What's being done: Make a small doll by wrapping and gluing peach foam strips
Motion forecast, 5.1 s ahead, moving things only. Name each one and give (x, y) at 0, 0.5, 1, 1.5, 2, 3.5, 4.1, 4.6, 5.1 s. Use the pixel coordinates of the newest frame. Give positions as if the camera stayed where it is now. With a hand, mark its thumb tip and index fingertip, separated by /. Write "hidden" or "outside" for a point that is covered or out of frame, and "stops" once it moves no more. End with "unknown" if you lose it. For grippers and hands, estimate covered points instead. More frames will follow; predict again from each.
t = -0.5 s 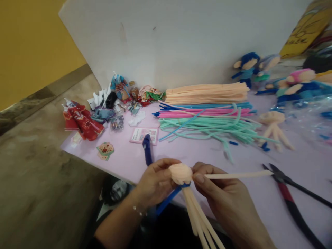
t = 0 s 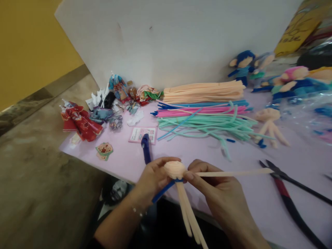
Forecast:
peach strip doll with blue tie: (179, 184) (186, 185) (182, 184) (184, 190) (185, 191) (188, 193) (180, 189) (185, 191) (195, 194)
left hand: (170, 166)/(179, 160) (179, 170)/(178, 161) (182, 177)/(175, 163) (180, 188)/(181, 164) (183, 188)/(179, 165) (186, 192)/(183, 167) (178, 178)/(181, 165) (184, 189)/(183, 165) (196, 204)/(190, 170)
right hand: (179, 170)/(188, 180) (186, 168)/(193, 180) (189, 171)/(195, 182) (195, 182)/(199, 193) (193, 177)/(197, 191) (186, 178)/(194, 188) (196, 171)/(195, 183) (200, 173)/(200, 182) (206, 170)/(205, 181)

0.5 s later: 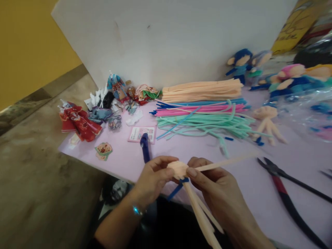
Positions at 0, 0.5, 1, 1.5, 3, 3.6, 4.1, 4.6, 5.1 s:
peach strip doll with blue tie: (185, 184) (181, 183) (183, 189) (184, 190) (186, 192) (178, 188) (184, 190) (193, 193) (192, 195)
left hand: (177, 169)/(176, 160) (180, 175)/(174, 162) (178, 187)/(180, 163) (182, 187)/(178, 163) (185, 191)/(182, 165) (177, 177)/(180, 164) (182, 188)/(182, 164) (195, 202)/(189, 168) (196, 198)/(189, 171)
right hand: (185, 167)/(192, 179) (187, 169)/(193, 181) (194, 180)/(198, 191) (191, 176)/(195, 190) (184, 177)/(193, 186) (194, 170)/(193, 181) (198, 171)/(199, 180) (204, 169)/(203, 179) (203, 176)/(202, 182)

